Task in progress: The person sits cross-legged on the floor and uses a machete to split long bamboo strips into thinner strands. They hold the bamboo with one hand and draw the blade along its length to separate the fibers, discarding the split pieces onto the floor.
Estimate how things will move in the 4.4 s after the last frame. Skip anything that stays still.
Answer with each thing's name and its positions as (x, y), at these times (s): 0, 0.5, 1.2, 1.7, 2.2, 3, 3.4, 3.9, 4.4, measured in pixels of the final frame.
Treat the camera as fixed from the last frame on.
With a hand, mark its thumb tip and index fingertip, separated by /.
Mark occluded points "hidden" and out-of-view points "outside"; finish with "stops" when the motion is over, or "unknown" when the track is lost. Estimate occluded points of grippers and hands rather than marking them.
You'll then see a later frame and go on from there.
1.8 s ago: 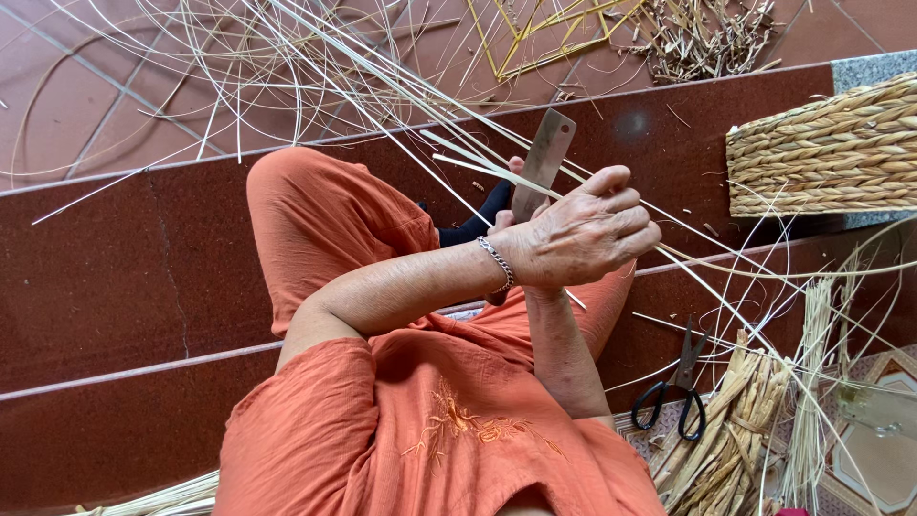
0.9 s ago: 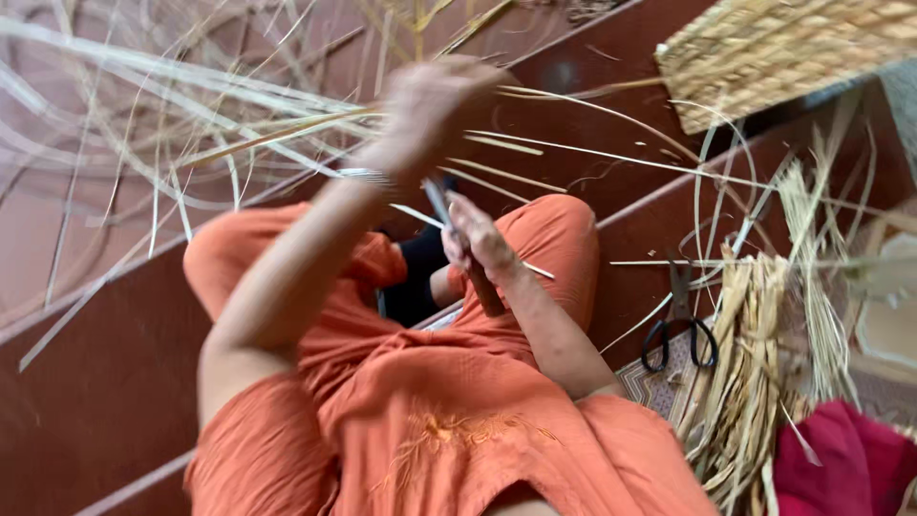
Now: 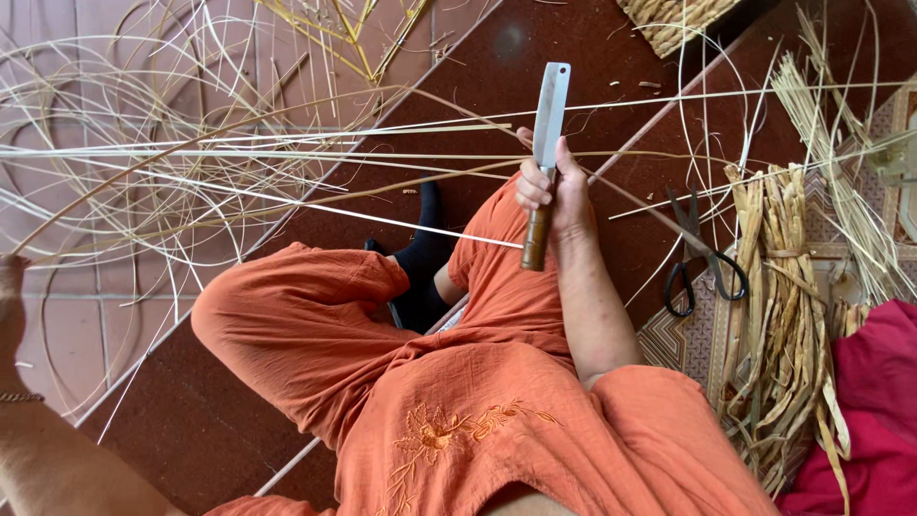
machete with wooden handle: (545, 161) (488, 179) (491, 184) (450, 150) (368, 168) (584, 123) (549, 150) (544, 153) (630, 134)
long thin bamboo strip: (86, 198) (436, 195) (408, 179) (362, 160) (312, 187) (231, 232) (458, 146) (398, 175) (356, 185)
left hand: (37, 250)/(51, 255) (355, 201)/(352, 155) (395, 179)/(384, 186) (1, 176)/outside (11, 235)/(24, 265) (213, 231)/(210, 232) (293, 175)/(283, 147) (386, 180)/(382, 182) (347, 184)/(345, 184)
right hand: (568, 136)/(520, 138) (508, 159)/(458, 172) (510, 168)/(464, 157) (470, 125)/(413, 121) (377, 143)/(329, 157) (610, 103)/(553, 93) (572, 136)/(518, 138) (562, 150)/(524, 134) (649, 133)/(606, 106)

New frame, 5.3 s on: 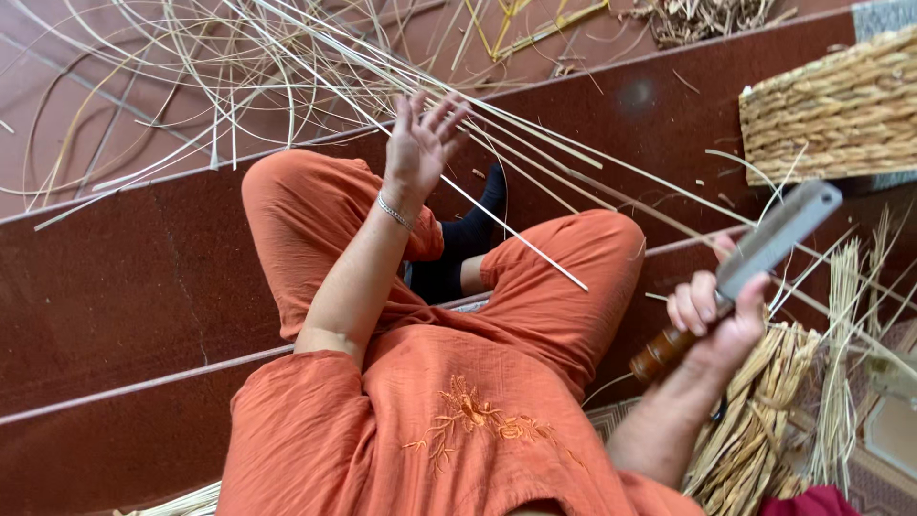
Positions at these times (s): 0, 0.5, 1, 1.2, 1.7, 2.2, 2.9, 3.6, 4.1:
machete with wooden handle: (739, 275) (731, 271) (652, 204) (621, 196) (585, 200) (589, 191) (615, 165) (526, 208) (644, 268)
long thin bamboo strip: (602, 188) (588, 142) (495, 129) (453, 123) (424, 173) (312, 162) (296, 148) (657, 150) (624, 128)
left hand: (400, 99)/(425, 95) outside unknown
right hand: (777, 283)/(719, 253) (765, 274)/(705, 238) (674, 218)/(653, 165) (648, 206)/(619, 158) (618, 182)/(560, 168) (615, 168)/(568, 169) (646, 147)/(607, 124) (553, 197)/(525, 222) (670, 265)/(628, 221)

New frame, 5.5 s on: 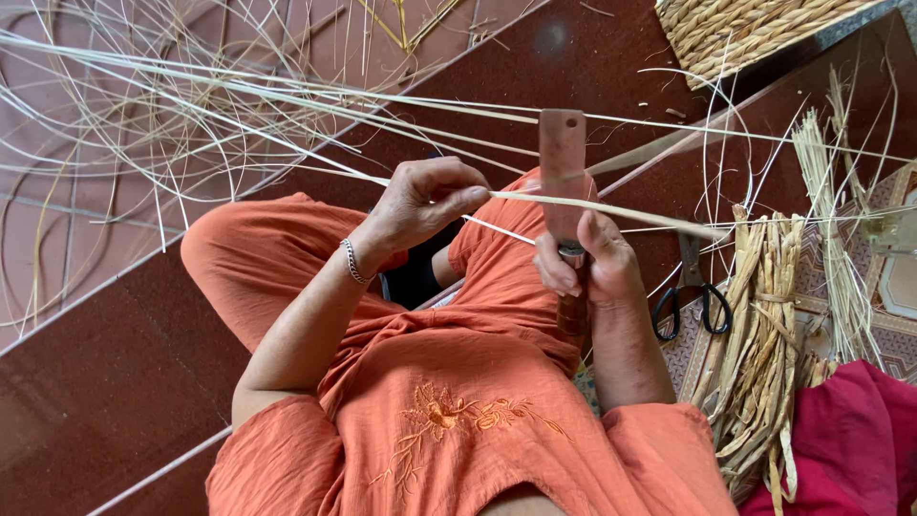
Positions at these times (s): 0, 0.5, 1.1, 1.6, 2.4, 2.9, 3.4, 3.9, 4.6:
machete with wooden handle: (566, 222) (545, 235) (542, 236) (535, 236) (532, 232) (522, 230) (500, 238) (446, 303) (570, 222)
long thin bamboo strip: (496, 195) (508, 213) (514, 217) (513, 216) (497, 210) (500, 214) (481, 229) (458, 284) (468, 237)
left hand: (485, 198)/(485, 192) (498, 212)/(497, 209) (505, 214)/(493, 213) (506, 219)/(493, 215) (489, 213)/(483, 207) (494, 216)/(483, 213) (473, 229)/(465, 224) (460, 290)/(447, 260) (458, 235)/(453, 230)
right hand: (591, 216)/(533, 196) (572, 223)/(507, 202) (570, 227)/(508, 207) (561, 227)/(506, 221) (561, 222)/(499, 208) (552, 221)/(488, 214) (522, 245)/(482, 238) (499, 327)/(467, 289) (599, 232)/(538, 227)

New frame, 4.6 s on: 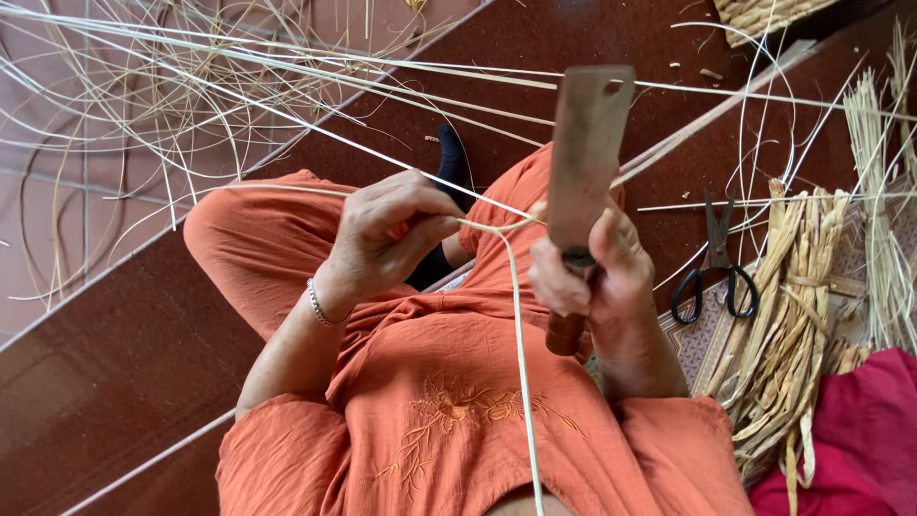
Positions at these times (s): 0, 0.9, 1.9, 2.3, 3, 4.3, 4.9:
machete with wooden handle: (577, 208) (584, 123) (574, 100) (532, 126) (472, 153) (490, 124) (485, 169)
long thin bamboo strip: (467, 224) (448, 170) (419, 150) (411, 125) (431, 136) (401, 104) (453, 167)
left hand: (457, 221)/(451, 216) (441, 175)/(429, 171) (409, 155)/(412, 153) (406, 131)/(407, 129) (424, 140)/(423, 142) (402, 98)/(403, 99) (441, 174)/(421, 166)
right hand: (610, 219)/(542, 214) (616, 105)/(556, 105) (596, 68)/(561, 74) (557, 110)/(498, 99) (481, 123)/(452, 140) (502, 86)/(456, 92) (524, 171)/(462, 178)

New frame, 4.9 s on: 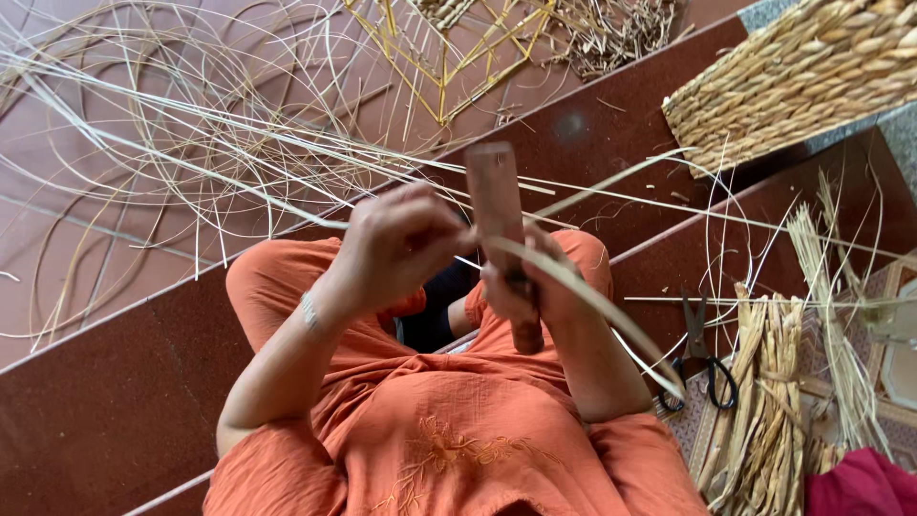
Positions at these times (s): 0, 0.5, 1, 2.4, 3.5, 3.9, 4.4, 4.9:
machete with wooden handle: (504, 244) (549, 260) (607, 283) (582, 154) (499, 199) (504, 194) (512, 206) (515, 201)
long thin bamboo strip: (480, 238) (318, 374) (431, 301) (432, 219) (440, 203) (427, 206) (411, 218) (403, 193)
left hand: (471, 242)/(456, 234) (423, 503)/(419, 459) (422, 299)/(410, 285) (422, 229)/(420, 220) (434, 210)/(437, 206) (419, 212)/(423, 207) (408, 222)/(413, 221) (403, 197)/(406, 195)
right hand: (536, 248)/(483, 249) (566, 491)/(481, 486) (643, 298)/(568, 276) (609, 134)/(567, 126) (517, 176)/(473, 183) (518, 168)/(481, 174) (518, 177)/(488, 184) (531, 175)/(489, 169)

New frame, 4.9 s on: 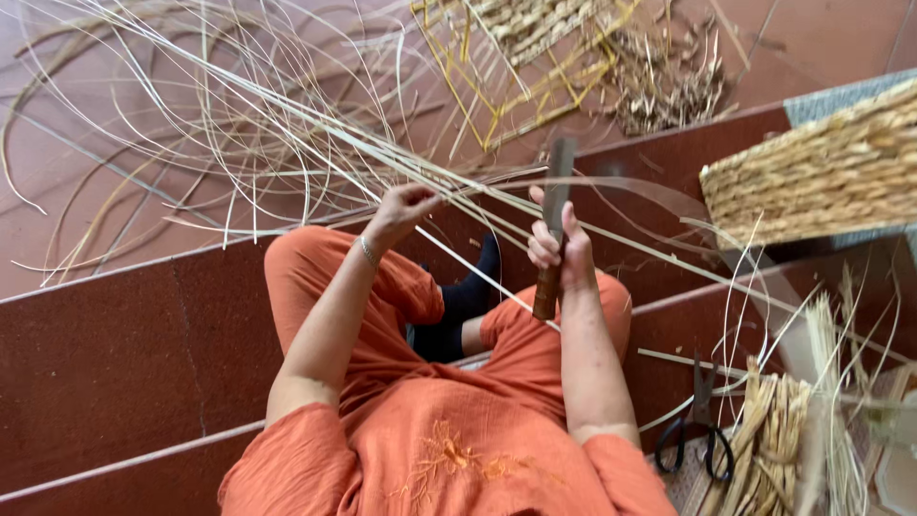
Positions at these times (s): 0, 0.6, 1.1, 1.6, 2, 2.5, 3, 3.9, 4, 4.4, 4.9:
machete with wooden handle: (553, 226) (535, 263) (579, 281) (631, 303) (613, 245) (601, 218) (612, 219) (642, 228) (646, 229) (660, 233) (591, 230)
long thin bamboo strip: (444, 196) (515, 256) (408, 311) (478, 286) (501, 281) (489, 253) (476, 236) (424, 200) (421, 201) (398, 195) (430, 195)
left hand: (442, 200)/(444, 199) (506, 260)/(500, 248) (478, 480)/(501, 433) (472, 287)/(468, 273) (490, 279)/(486, 271) (483, 258)/(479, 252) (471, 237)/(468, 233) (421, 205)/(421, 200) (417, 203)/(416, 198) (397, 195)/(394, 190) (426, 196)/(426, 196)
right hand: (574, 204)/(533, 190) (564, 274)/(518, 263) (598, 453)/(537, 447) (660, 325)/(604, 288) (650, 242)/(593, 222) (630, 205)/(586, 195) (639, 199)/(604, 192) (667, 211)/(639, 202) (671, 211)/(643, 202) (687, 215)/(661, 217) (620, 220)/(583, 204)

